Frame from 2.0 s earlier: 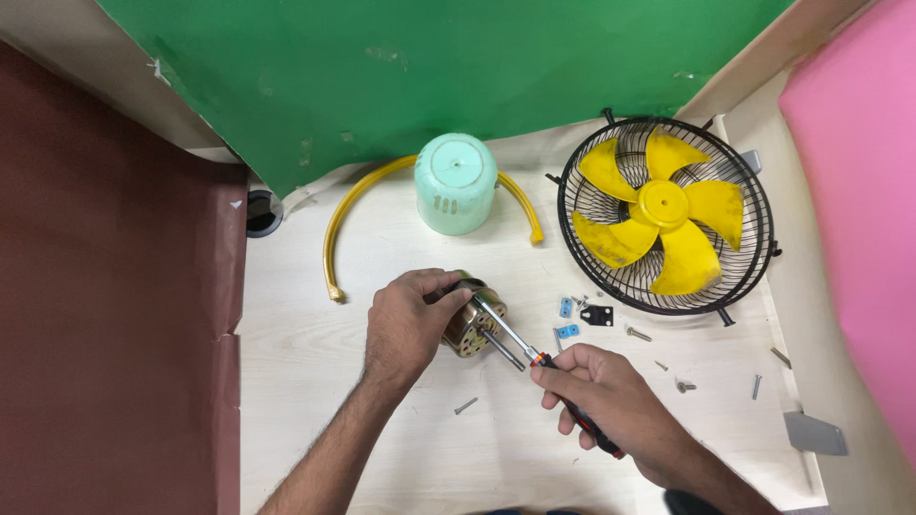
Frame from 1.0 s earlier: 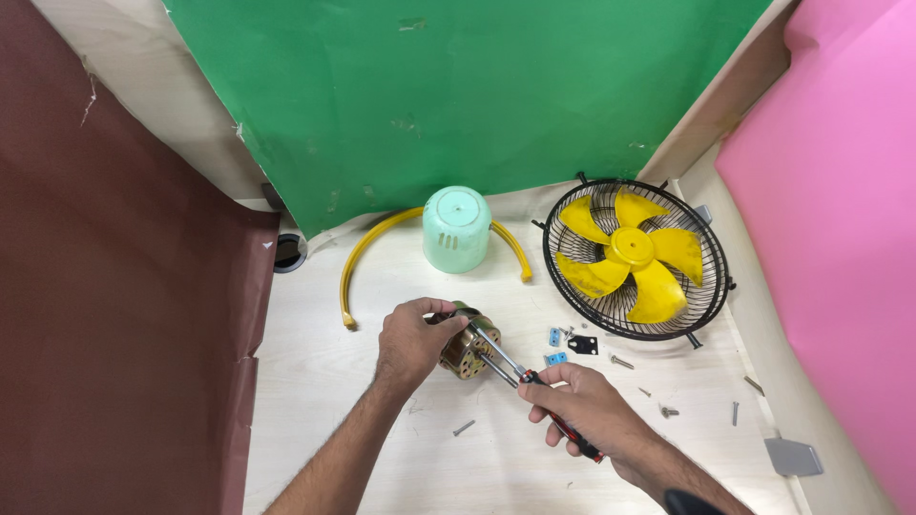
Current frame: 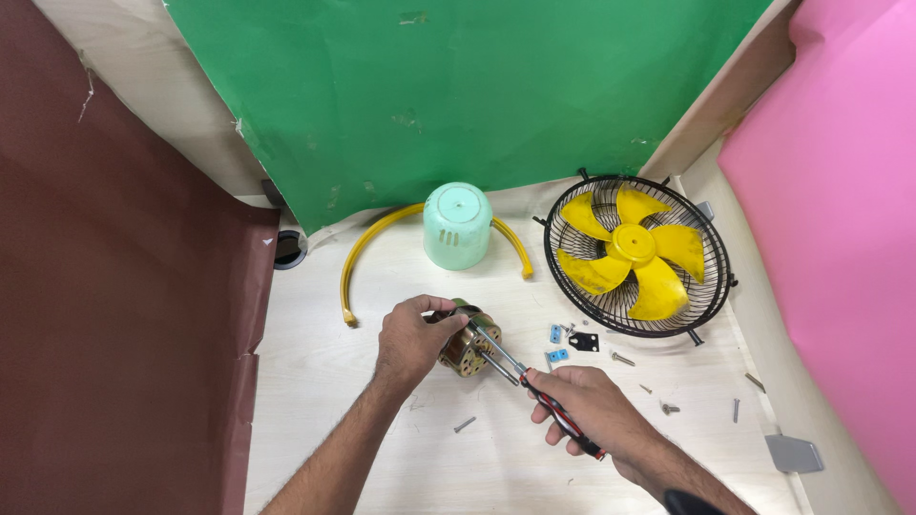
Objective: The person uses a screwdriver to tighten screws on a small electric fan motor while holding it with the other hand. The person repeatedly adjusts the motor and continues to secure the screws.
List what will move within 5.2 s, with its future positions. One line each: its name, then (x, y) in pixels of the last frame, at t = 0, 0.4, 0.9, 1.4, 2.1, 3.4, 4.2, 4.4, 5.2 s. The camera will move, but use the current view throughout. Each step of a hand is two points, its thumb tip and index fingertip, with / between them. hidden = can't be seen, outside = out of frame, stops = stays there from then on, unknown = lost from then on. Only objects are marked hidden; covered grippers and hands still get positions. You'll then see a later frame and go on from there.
right hand: (533, 376)/(537, 405) (537, 373)/(533, 406) (523, 393)/(538, 397) (533, 375)/(535, 407) (526, 383)/(534, 404) (514, 387)/(526, 396) (515, 382)/(524, 396) (523, 367)/(521, 402) (521, 375)/(525, 400)

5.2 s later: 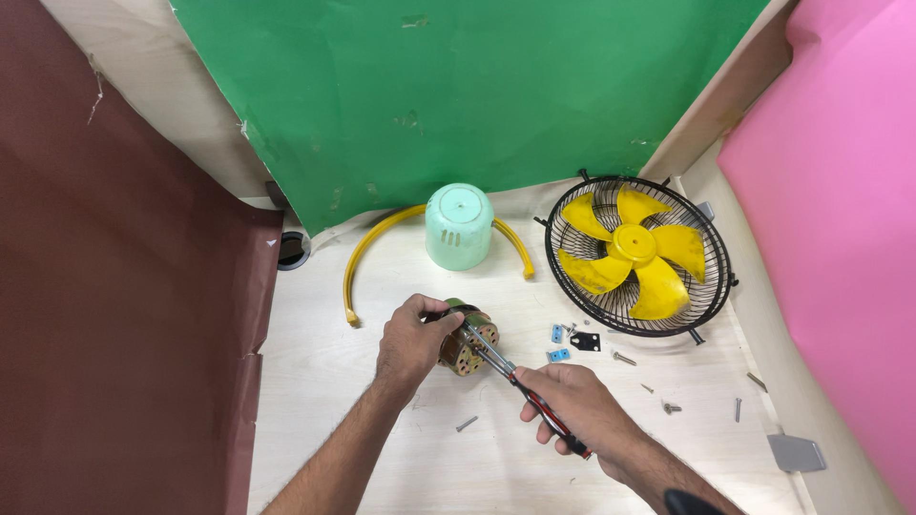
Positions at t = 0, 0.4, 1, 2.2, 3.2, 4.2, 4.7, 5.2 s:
right hand: (521, 376)/(526, 402) (517, 378)/(529, 395) (520, 377)/(535, 401) (516, 385)/(527, 405) (507, 392)/(523, 408) (520, 383)/(520, 410) (517, 382)/(521, 408) (513, 391)/(523, 404)

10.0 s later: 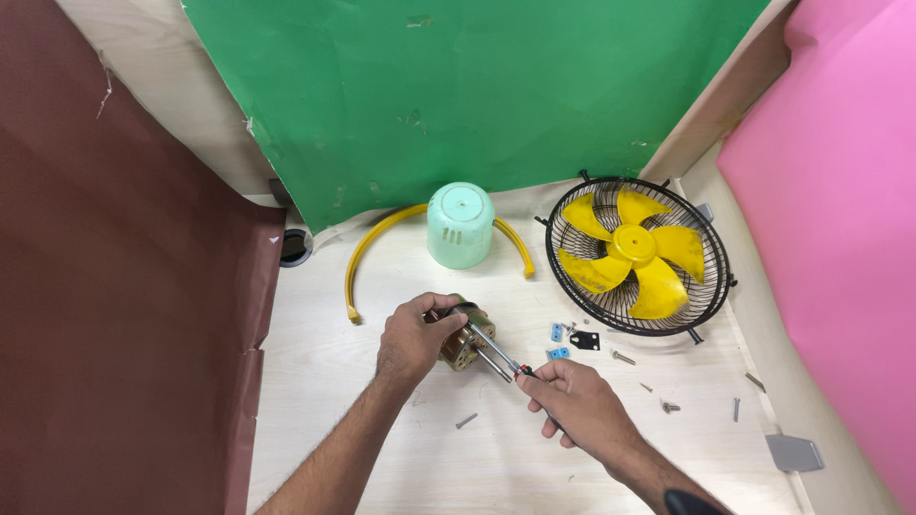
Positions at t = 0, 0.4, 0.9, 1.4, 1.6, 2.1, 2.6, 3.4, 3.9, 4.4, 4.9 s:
left hand: (460, 319)/(457, 313) (462, 317)/(456, 312) (480, 351)/(456, 302) (474, 345)/(449, 309) (472, 346)/(446, 306) stops
right hand: (521, 381)/(530, 397) (524, 374)/(526, 401) (516, 382)/(534, 388) (520, 378)/(527, 394) (519, 372)/(519, 401) (510, 372)/(522, 399) (509, 379)/(524, 404) (506, 380)/(512, 399) (512, 388)/(533, 396) (509, 377)/(512, 403) (510, 384)/(527, 402)

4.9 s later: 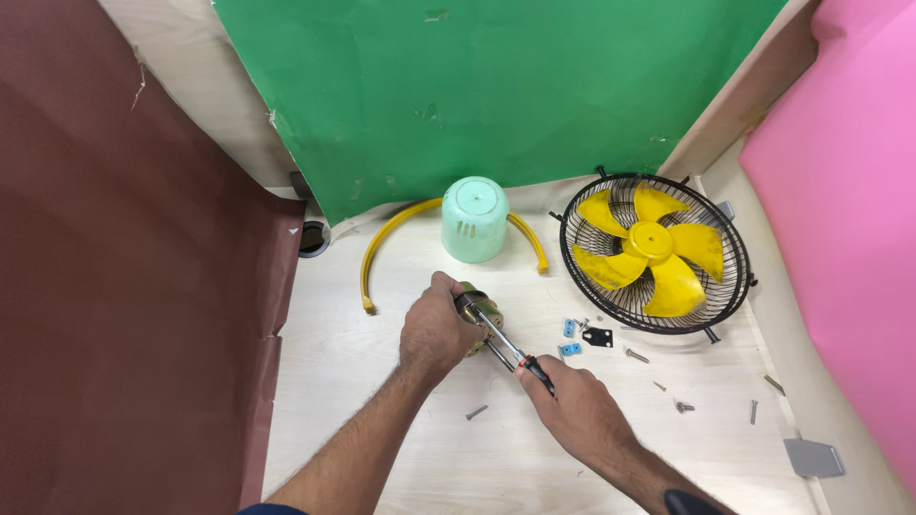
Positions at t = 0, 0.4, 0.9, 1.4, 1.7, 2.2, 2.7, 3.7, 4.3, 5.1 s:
red and black screwdriver: (534, 368) (537, 367) (539, 346) (538, 331) (537, 330) (528, 337) (525, 338) (527, 343) (517, 339) (524, 366)
left hand: (485, 335)/(458, 297) (495, 331)/(466, 293) (491, 323)/(463, 285) (486, 318)/(460, 284) (485, 316)/(459, 282) (486, 319)/(455, 282) (482, 318)/(451, 285) stops
right hand: (523, 376)/(541, 394) (528, 373)/(527, 394) (531, 353)/(548, 366) (530, 333)/(552, 366) (526, 333)/(549, 367) (518, 344)/(541, 365) (515, 345)/(538, 368) (515, 347)/(537, 378) (514, 346)/(518, 374) (512, 340)/(509, 367)

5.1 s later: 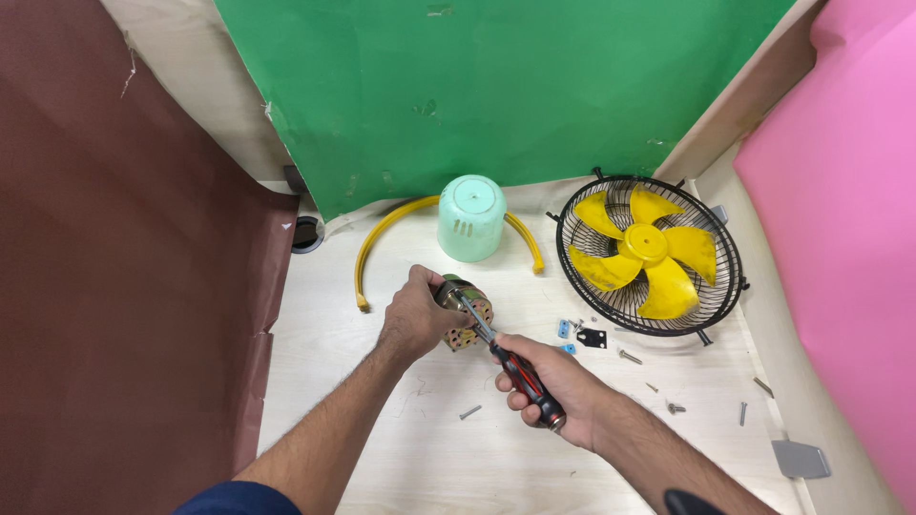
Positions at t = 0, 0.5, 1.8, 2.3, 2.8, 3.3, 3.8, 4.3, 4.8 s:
metal fan motor: (464, 312) (461, 313) (467, 297) (469, 297) (469, 299) (483, 304) (481, 307) (474, 311) (474, 312)
long silver bolt: hidden hidden hidden (556, 359) (557, 358) (514, 311) (502, 308) stops
left hand: (470, 322)/(440, 288) (468, 323)/(436, 289) (480, 293)/(436, 265) (490, 308)/(449, 288) (483, 322)/(443, 268) (492, 329)/(477, 284) (495, 342)/(486, 290) (443, 346)/(437, 348) (462, 361)/(449, 357)
right hand: (502, 340)/(498, 366) (496, 338)/(498, 369) (555, 348)/(559, 332) (587, 356)/(593, 352) (552, 369)/(567, 370) (520, 322)/(524, 323) (508, 317)/(515, 322) (510, 318)/(511, 313) (509, 317)/(513, 305)

